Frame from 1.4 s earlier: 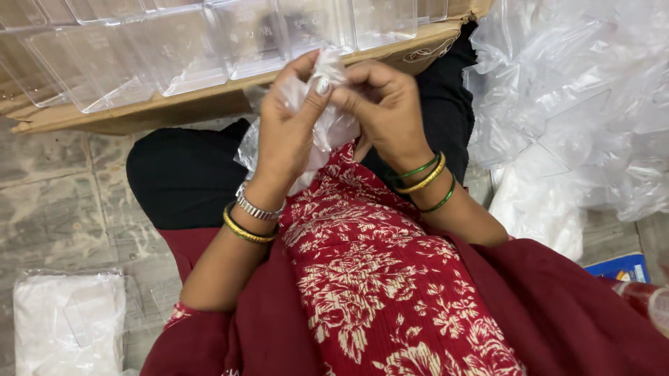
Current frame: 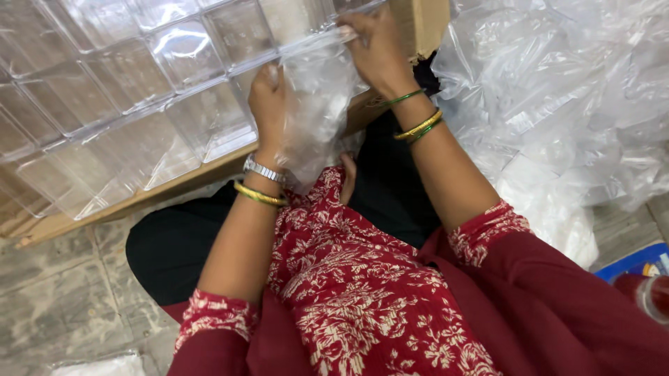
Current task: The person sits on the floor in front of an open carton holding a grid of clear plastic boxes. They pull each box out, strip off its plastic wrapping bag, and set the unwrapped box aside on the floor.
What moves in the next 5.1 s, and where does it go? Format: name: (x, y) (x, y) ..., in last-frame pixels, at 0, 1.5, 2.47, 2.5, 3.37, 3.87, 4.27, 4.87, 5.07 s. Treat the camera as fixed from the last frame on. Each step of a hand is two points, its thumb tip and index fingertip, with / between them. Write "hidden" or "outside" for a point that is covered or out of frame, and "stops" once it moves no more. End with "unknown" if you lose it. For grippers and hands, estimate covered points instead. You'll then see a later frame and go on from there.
bunch of clear plastic bags: (308, 141) (292, 210) (324, 203) (325, 201) (314, 193) (321, 239) (293, 189) (300, 217) (313, 244)
clear plastic box: (298, 23) (371, 272) hidden hidden hidden hidden hidden hidden hidden
clear plastic box: hidden hidden hidden hidden hidden hidden hidden (331, 83) (396, 109)
clear plastic bag: hidden hidden hidden hidden hidden hidden (332, 110) (338, 87) (395, 112)
left hand: (292, 71)/(287, 65) (340, 172)/(338, 173) (316, 162)/(295, 120) (316, 159)/(295, 120) (290, 166)/(280, 160) (251, 153)/(270, 170) (242, 98)/(244, 116) (266, 141)/(283, 173) (296, 173)/(307, 205)
right hand: (351, 28)/(351, 15) (408, 223)/(361, 189) (524, 15)/(534, 17) (480, 51)/(488, 53) (357, 122)/(356, 110) (349, 155)/(336, 167) (343, 40)/(351, 32) (352, 115)/(345, 100) (363, 161)/(342, 155)

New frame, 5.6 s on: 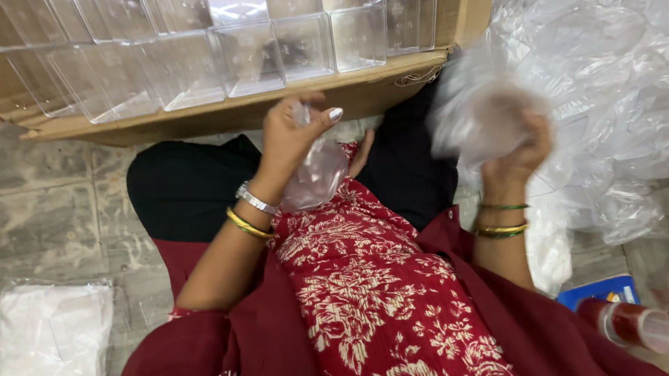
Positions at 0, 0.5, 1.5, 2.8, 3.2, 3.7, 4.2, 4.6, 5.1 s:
bunch of clear plastic bags: (314, 169) (333, 158) (301, 159) (265, 103) (301, 160) (300, 216) (341, 179) (351, 164) (282, 159)
clear plastic box: (491, 115) (585, 119) hidden hidden hidden hidden hidden hidden hidden
clear plastic box: hidden hidden hidden (244, 48) (309, 94) (319, 196) (377, 186) (582, 46) hidden
clear plastic bag: (483, 107) (584, 114) hidden hidden hidden hidden hidden hidden hidden
clear plastic bag: hidden hidden hidden (275, 64) (344, 102) (316, 205) (371, 178) (583, 40) hidden
left hand: (335, 115)/(325, 99) (306, 88)/(315, 64) (280, 113)/(258, 78) (203, 29)/(192, 27) (266, 83)/(276, 102) (312, 120)/(315, 129) (345, 113)/(347, 115) (339, 113)/(345, 90) (321, 116)/(318, 106)
right hand: (516, 112)/(516, 98) (602, 143)/(632, 141) (318, 106)/(314, 97) (276, 26)/(268, 30) (318, 75)/(307, 52) (361, 170)/(349, 154) (382, 202)/(368, 173) (568, 50)/(615, 38) (556, 14)/outside

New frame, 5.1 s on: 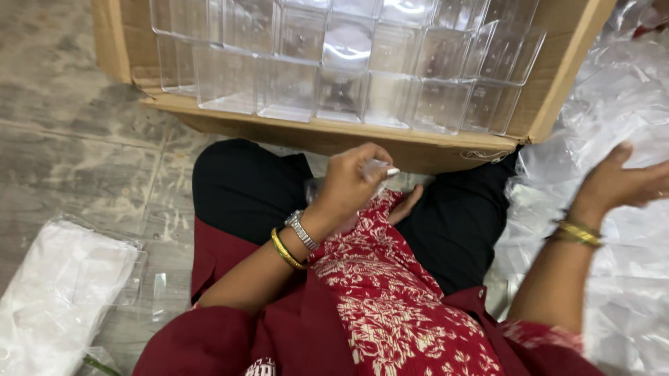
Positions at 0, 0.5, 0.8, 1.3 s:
bunch of clear plastic bags: (340, 193) (328, 174) (301, 172) (297, 173)
left hand: (389, 167)/(388, 158) (328, 146)/(328, 140) (306, 147)/(310, 143) (257, 138)/(261, 155)
right hand: (626, 145)/outside (370, 166)/(368, 159) (357, 152)/(360, 147) (371, 145)/(354, 163)

